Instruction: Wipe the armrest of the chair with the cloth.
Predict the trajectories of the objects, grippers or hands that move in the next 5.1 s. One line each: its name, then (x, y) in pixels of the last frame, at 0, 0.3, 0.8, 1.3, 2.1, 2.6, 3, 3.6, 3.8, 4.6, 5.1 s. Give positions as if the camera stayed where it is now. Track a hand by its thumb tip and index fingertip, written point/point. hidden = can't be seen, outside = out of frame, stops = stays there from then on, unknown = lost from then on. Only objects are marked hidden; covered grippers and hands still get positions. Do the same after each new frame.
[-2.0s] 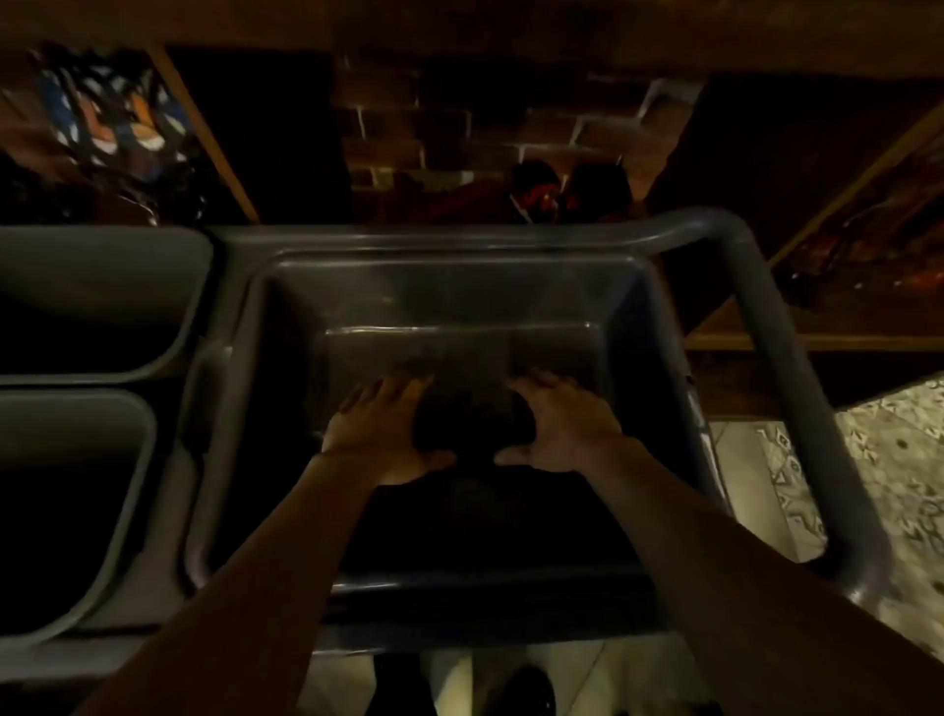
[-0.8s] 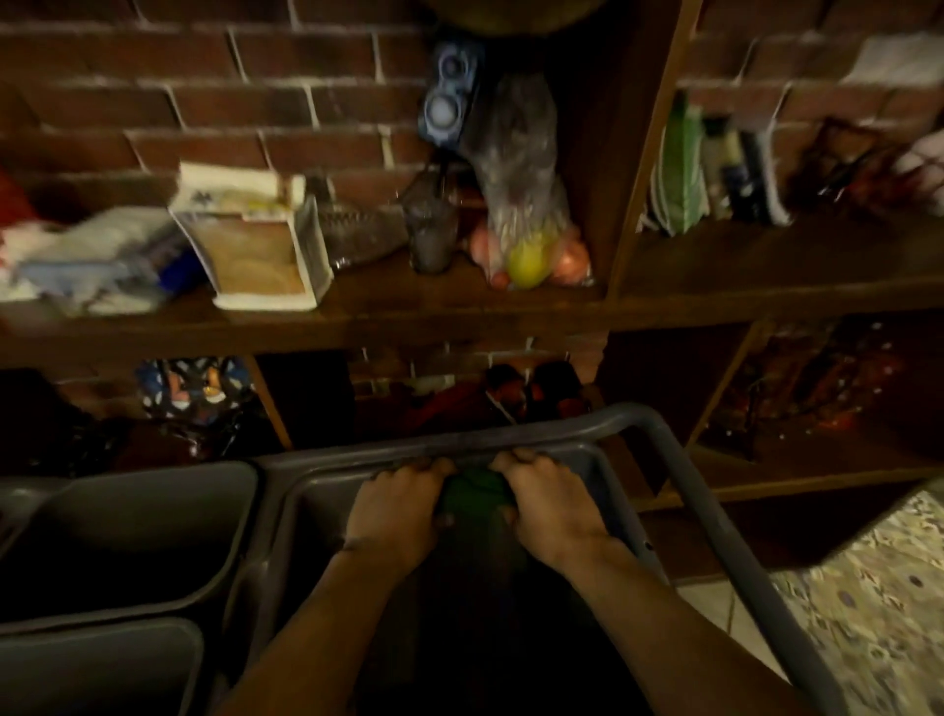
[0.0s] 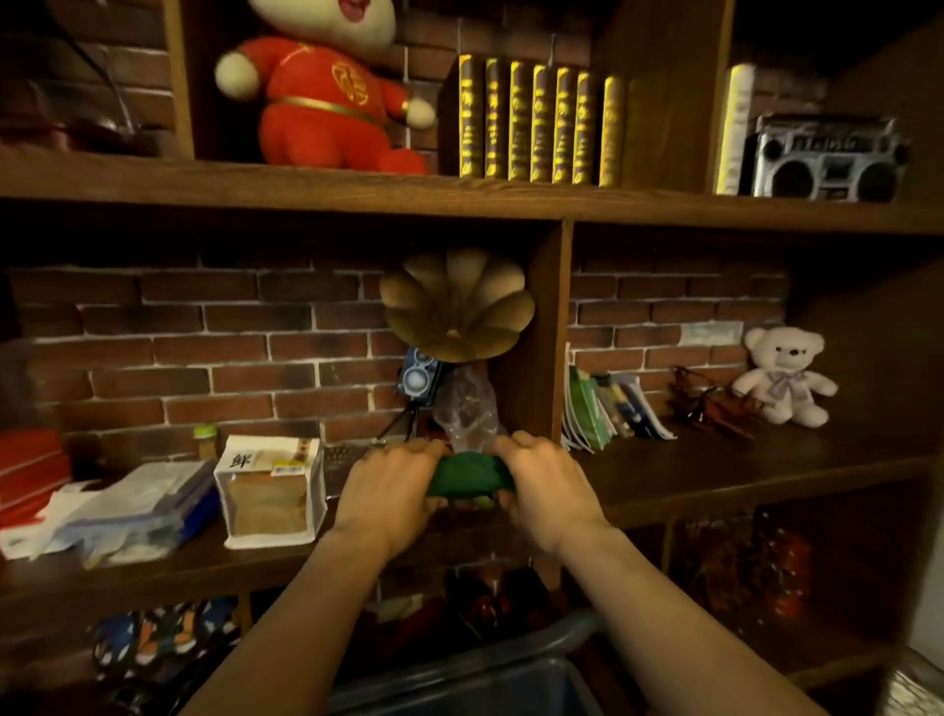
green cloth: (470, 474) (559, 460) outside outside outside outside outside outside outside outside outside
left hand: (446, 496)/(448, 450) (540, 481)/(544, 431) outside outside outside outside outside outside outside outside outside
right hand: (499, 488)/(490, 453) (597, 479)/(582, 436) outside unknown

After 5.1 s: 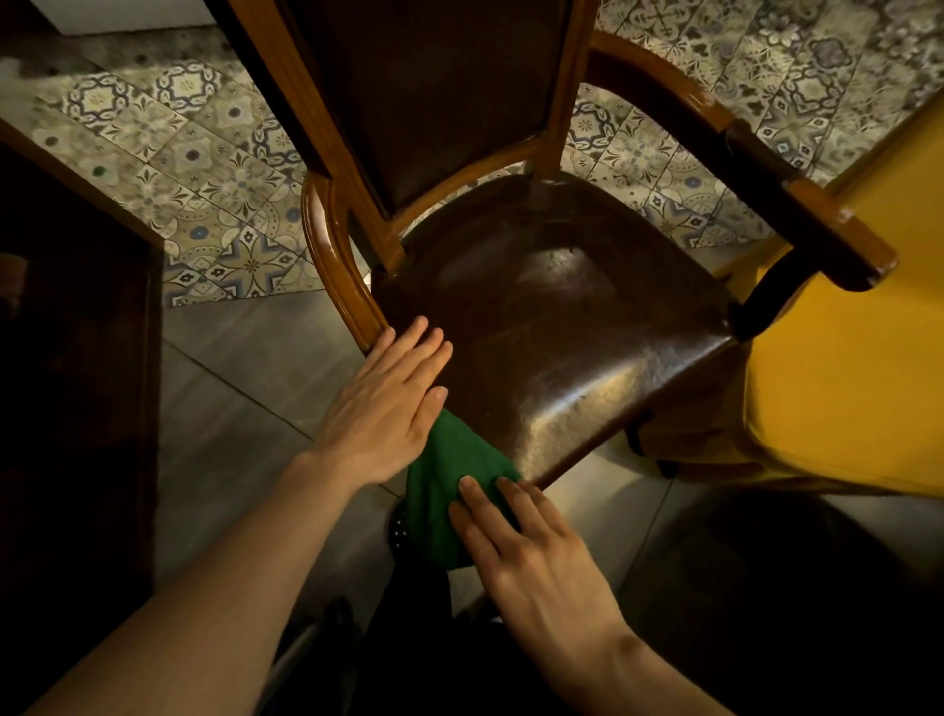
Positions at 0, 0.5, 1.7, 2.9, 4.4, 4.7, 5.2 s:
green cloth: (456, 487) (494, 563) outside (676, 41) (762, 74) (812, 129) (812, 186)
left hand: (441, 380)/(448, 339) (446, 382)/(452, 346) outside (690, 49)/(667, 9) (706, 52)/(690, 35) (764, 75)/(761, 42) (822, 143)/(808, 124)
right hand: (491, 577)/(468, 517) (512, 603)/(486, 536) outside (694, 46)/(672, 18) (786, 72)/(761, 54) (836, 159)/(822, 114) (836, 222)/(818, 179)

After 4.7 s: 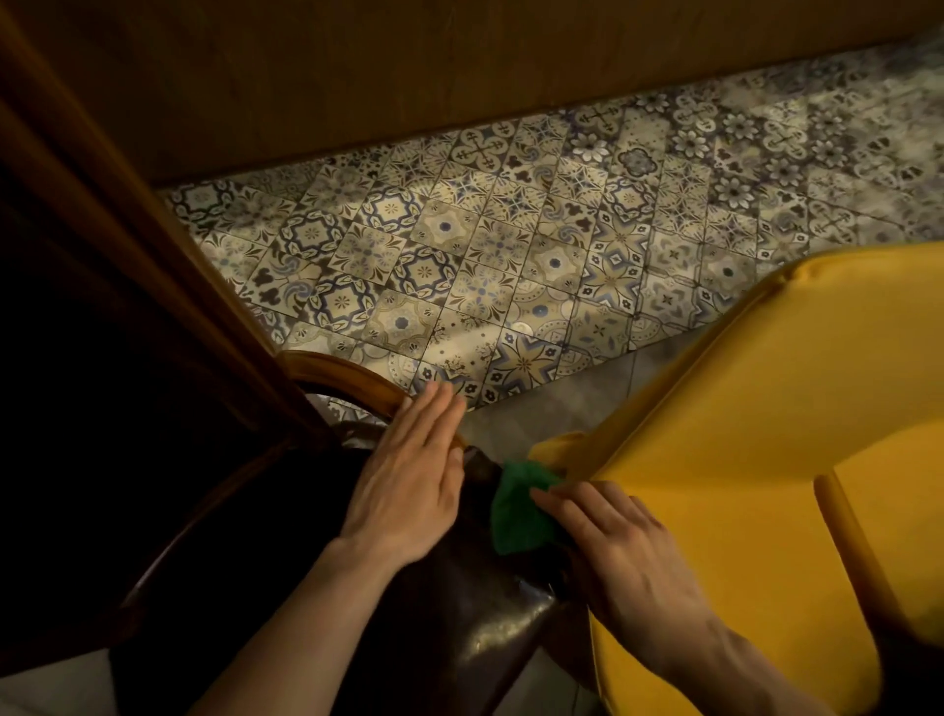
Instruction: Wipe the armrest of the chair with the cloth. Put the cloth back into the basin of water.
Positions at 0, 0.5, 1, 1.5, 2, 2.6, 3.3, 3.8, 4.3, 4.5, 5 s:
green cloth: (525, 506) (554, 541) (612, 595) (659, 645) (694, 698) hidden hidden hidden hidden hidden hidden
left hand: (462, 444)/(461, 388) (544, 509)/(541, 452) (541, 510)/(540, 451) (587, 552)/(580, 472) (663, 710)/(686, 635) unknown
right hand: (555, 547)/(532, 486) (585, 592)/(559, 531) (656, 646)/(617, 585) (700, 683)/(666, 614) outside/(734, 646) unknown

